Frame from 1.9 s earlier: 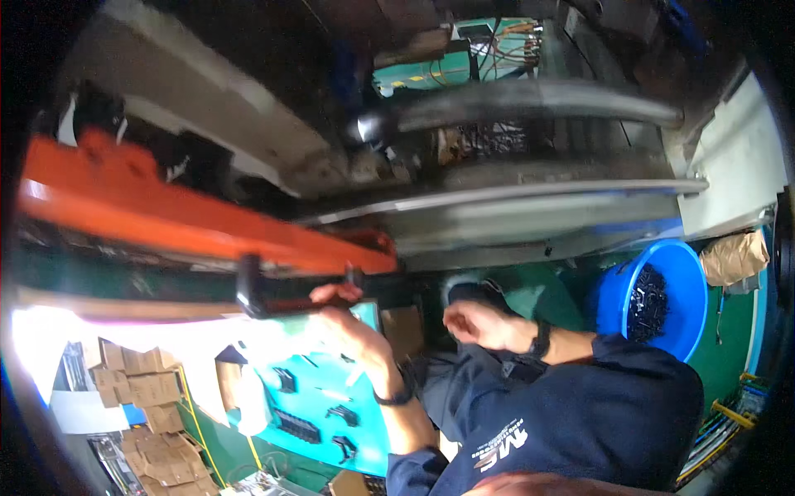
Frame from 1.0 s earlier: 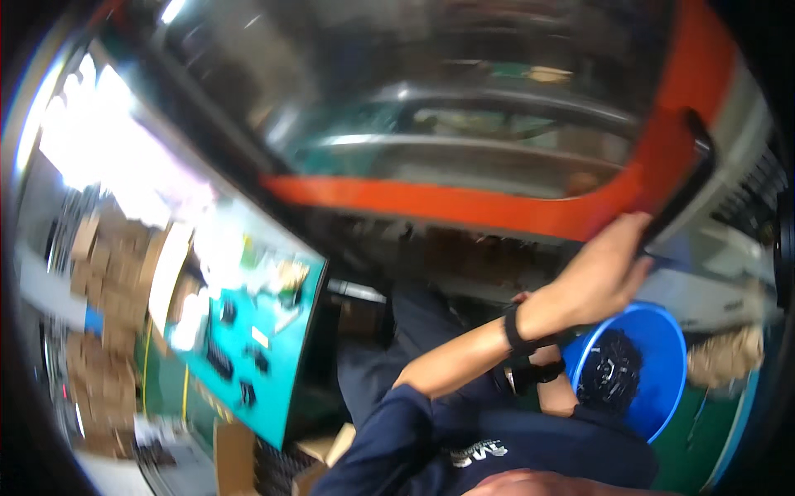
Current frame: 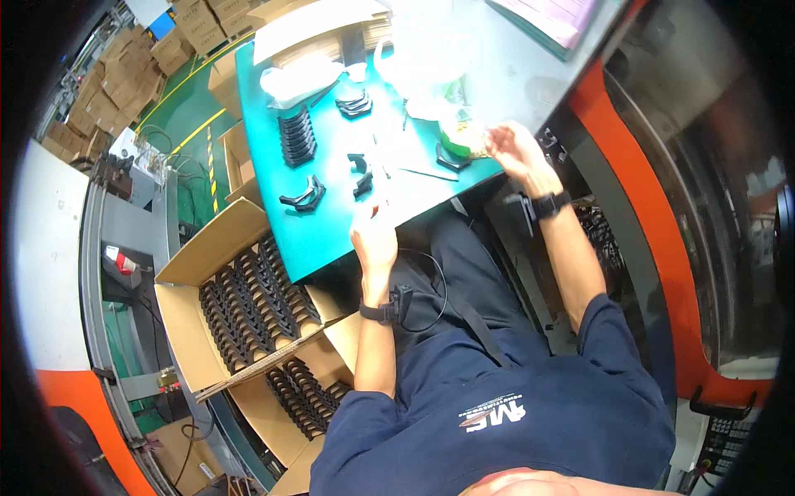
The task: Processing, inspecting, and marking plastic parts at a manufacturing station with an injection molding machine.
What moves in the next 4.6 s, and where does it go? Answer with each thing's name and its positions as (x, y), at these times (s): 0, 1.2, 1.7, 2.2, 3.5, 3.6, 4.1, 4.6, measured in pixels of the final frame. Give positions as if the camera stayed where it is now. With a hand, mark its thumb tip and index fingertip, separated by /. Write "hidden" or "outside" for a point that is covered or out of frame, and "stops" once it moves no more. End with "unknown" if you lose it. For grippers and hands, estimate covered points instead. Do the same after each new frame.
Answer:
trimming knife with taped handle: (430, 174) (436, 175) (410, 158) (473, 202) (469, 234) (469, 235) (474, 244) (482, 218)
black curved plastic clamp: (364, 186) (379, 179) (384, 215) (432, 232) (429, 251) (426, 248) (423, 242) (453, 236)
left hand: (384, 203)/(383, 199) (389, 181)/(378, 175) (385, 230)/(379, 216) (428, 250)/(389, 207) (405, 247)/(394, 227) (408, 245)/(393, 223) (426, 248)/(399, 221) (447, 261)/(416, 228)
right hand: (501, 122)/(491, 125) (435, 182)/(436, 172) (398, 154)/(400, 159) (447, 214)/(440, 216) (448, 255)/(429, 258) (443, 266)/(430, 259) (437, 271)/(435, 248) (460, 235)/(446, 229)

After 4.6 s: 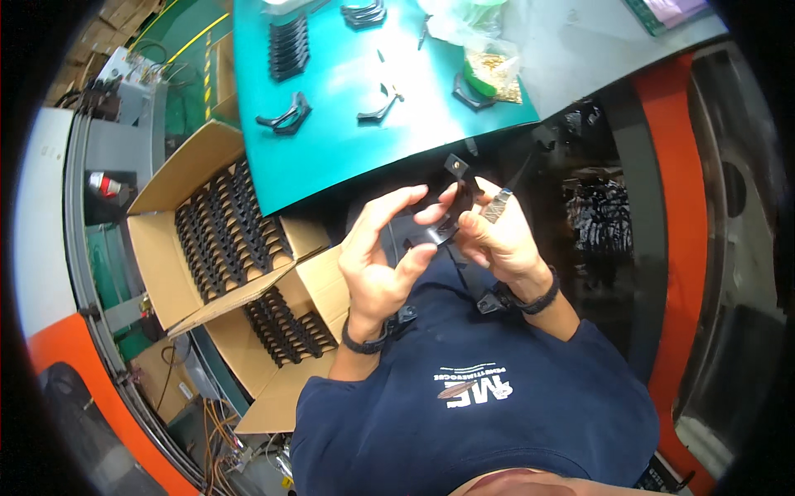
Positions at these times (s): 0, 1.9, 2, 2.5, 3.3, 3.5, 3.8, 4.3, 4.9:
trimming knife with taped handle: (499, 202) (488, 208) (488, 208) (514, 211) (513, 194) (522, 183) (548, 192) (555, 214) (554, 232)
black curved plastic clamp: (455, 213) (450, 233) (451, 232) (474, 228) hidden hidden hidden hidden hidden
black curved plastic clamp: (380, 112) (380, 112) (380, 112) (380, 112) (397, 113) (468, 182) (479, 214) (476, 215) (464, 204)
left hand: (440, 248)/(408, 191) (477, 286)/(432, 242) (474, 281)/(433, 242) (382, 207)/(380, 194) (389, 133)/(383, 125) (438, 197)/(449, 179) (472, 233)/(424, 169) (464, 235)/(406, 166) (445, 219)/(414, 167)
right hand: (465, 216)/(448, 197) (461, 227)/(427, 205) (462, 225)/(429, 202) (488, 210)/(493, 212) (498, 179)/(490, 185) (493, 186)/(484, 164) (501, 204)/(494, 175) (498, 230)/(501, 187) (490, 238)/(493, 195)

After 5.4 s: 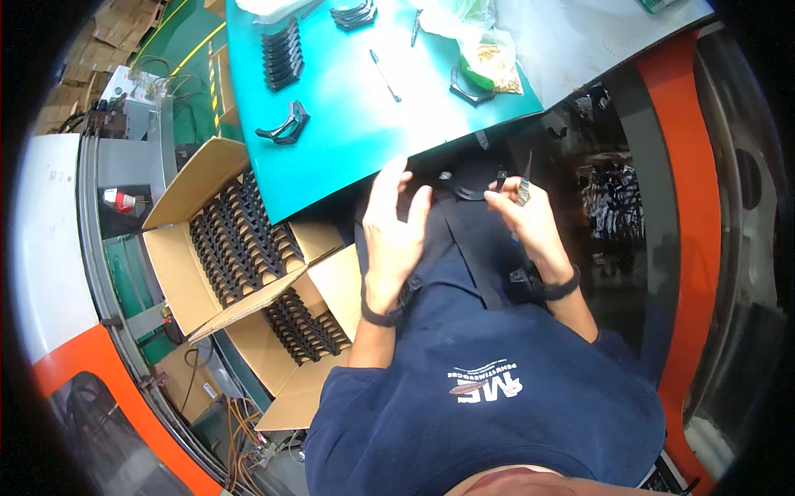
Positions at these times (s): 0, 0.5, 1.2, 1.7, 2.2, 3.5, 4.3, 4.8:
trimming knife with taped handle: (524, 190) (474, 174) (503, 190) (532, 220) (527, 220) (496, 232) (490, 212) (503, 208)
black curved plastic clamp: (282, 126) (282, 126) (456, 198) (448, 250) (442, 247) (417, 231) (427, 223) (364, 237)
left hand: (418, 191)/(397, 159) (310, 144)/(296, 133) (430, 209)/(443, 185) (445, 265)/(395, 198) (441, 260)/(388, 206) (423, 242)/(408, 196) (404, 252)/(414, 229) (371, 242)/(379, 232)
right hand: (489, 200)/(494, 197) (463, 147)/(453, 153) (470, 213)/(465, 160) (475, 255)/(469, 168) (467, 253)/(470, 161) (441, 252)/(435, 222) (457, 211)/(450, 235) (501, 196)/(474, 198)

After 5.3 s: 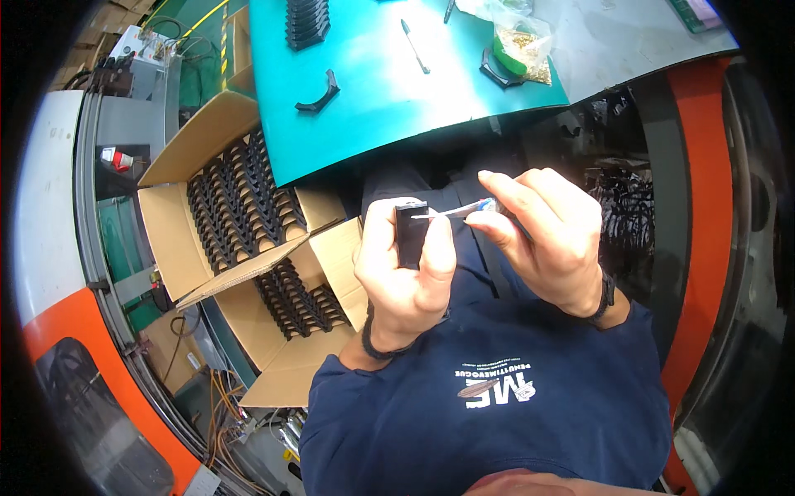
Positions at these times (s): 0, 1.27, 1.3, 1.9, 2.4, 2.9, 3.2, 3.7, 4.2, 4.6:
trimming knife with taped handle: (470, 210) (495, 179) (497, 180) (529, 186) (507, 189) (503, 195) (497, 197) stops
black curved plastic clamp: (411, 231) (381, 207) (379, 201) (307, 41) (224, 80) (233, 86) (229, 97) (225, 93) (280, 55) (310, 49)
left hand: (439, 225)/(422, 212) (412, 191)/(414, 202) (409, 183)/(413, 197) (327, 37)/(326, 61) (303, 103)/(327, 120) (315, 108)/(332, 120) (312, 109)/(332, 123) (308, 107)/(330, 122) (300, 56)/(297, 70) (327, 49)/(316, 54)
right hand: (474, 217)/(491, 180) (499, 190)/(514, 162) (502, 189)/(516, 164) (532, 189)/(537, 178) (514, 191)/(517, 181) (511, 198)/(514, 188) (505, 201)/(509, 192) stops

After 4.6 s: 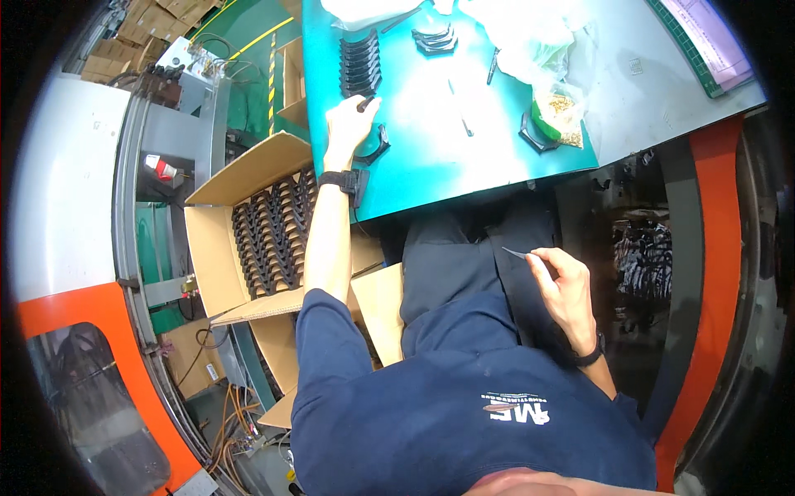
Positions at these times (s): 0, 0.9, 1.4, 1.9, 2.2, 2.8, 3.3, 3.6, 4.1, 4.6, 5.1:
trimming knife with taped handle: (524, 257) (519, 255) (515, 257) (545, 231) (535, 236) (576, 273) (557, 278) (553, 271) (573, 253) (548, 258) (504, 292)
black curved plastic clamp: (378, 149) (378, 149) (378, 149) (420, 175) (511, 246) (503, 284) (496, 285) (495, 265) (526, 269) (465, 287) (469, 287)
left hand: (378, 102)/(367, 106) (368, 111)/(357, 101) (376, 100)/(364, 94) (413, 192)/(409, 185) (491, 264)/(493, 251) (490, 291)/(463, 234) (476, 264)/(470, 240) (498, 274)/(485, 229) (510, 309)/(501, 246) (478, 281)/(475, 278) (476, 281)/(478, 281)
right hand: (532, 260)/(536, 255) (528, 259)/(531, 256) (523, 260)/(528, 254) (530, 243)/(530, 242) (502, 247)/(505, 213) (528, 289)/(542, 211) (519, 284)/(504, 267) (500, 284)/(503, 259) (536, 245)/(517, 251) (538, 256)/(539, 232) (503, 290)/(520, 258)

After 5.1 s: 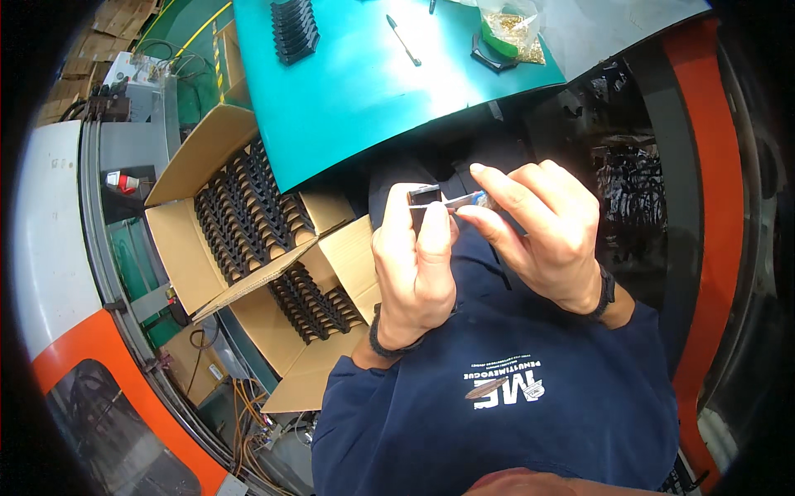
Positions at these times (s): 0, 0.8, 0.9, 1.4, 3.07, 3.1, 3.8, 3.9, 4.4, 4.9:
trimming knife with taped handle: (462, 201) (456, 190) (456, 189) (469, 177) (403, 78) (401, 76) (431, 84) stops
black curved plastic clamp: (422, 208) (420, 203) (419, 202) (430, 201) (309, 56) (309, 56) (301, 64) stops
left hand: (436, 204)/(440, 206) (433, 193)/(440, 204) (433, 192)/(441, 204) (409, 177)/(438, 206) (311, 66)/(307, 55) (308, 66)/(303, 53) (348, 127)/(321, 116) (347, 126)/(320, 115) (347, 126)/(319, 115) (340, 125)/(319, 117)
right hand: (472, 212)/(484, 170) (470, 204)/(480, 166) (473, 204)/(481, 164) (481, 190)/(495, 159) (419, 92)/(421, 79) (419, 90)/(422, 78) (563, 118)/(546, 82) (571, 133)/(554, 81) (562, 178)/(553, 113) (553, 180)/(545, 134)

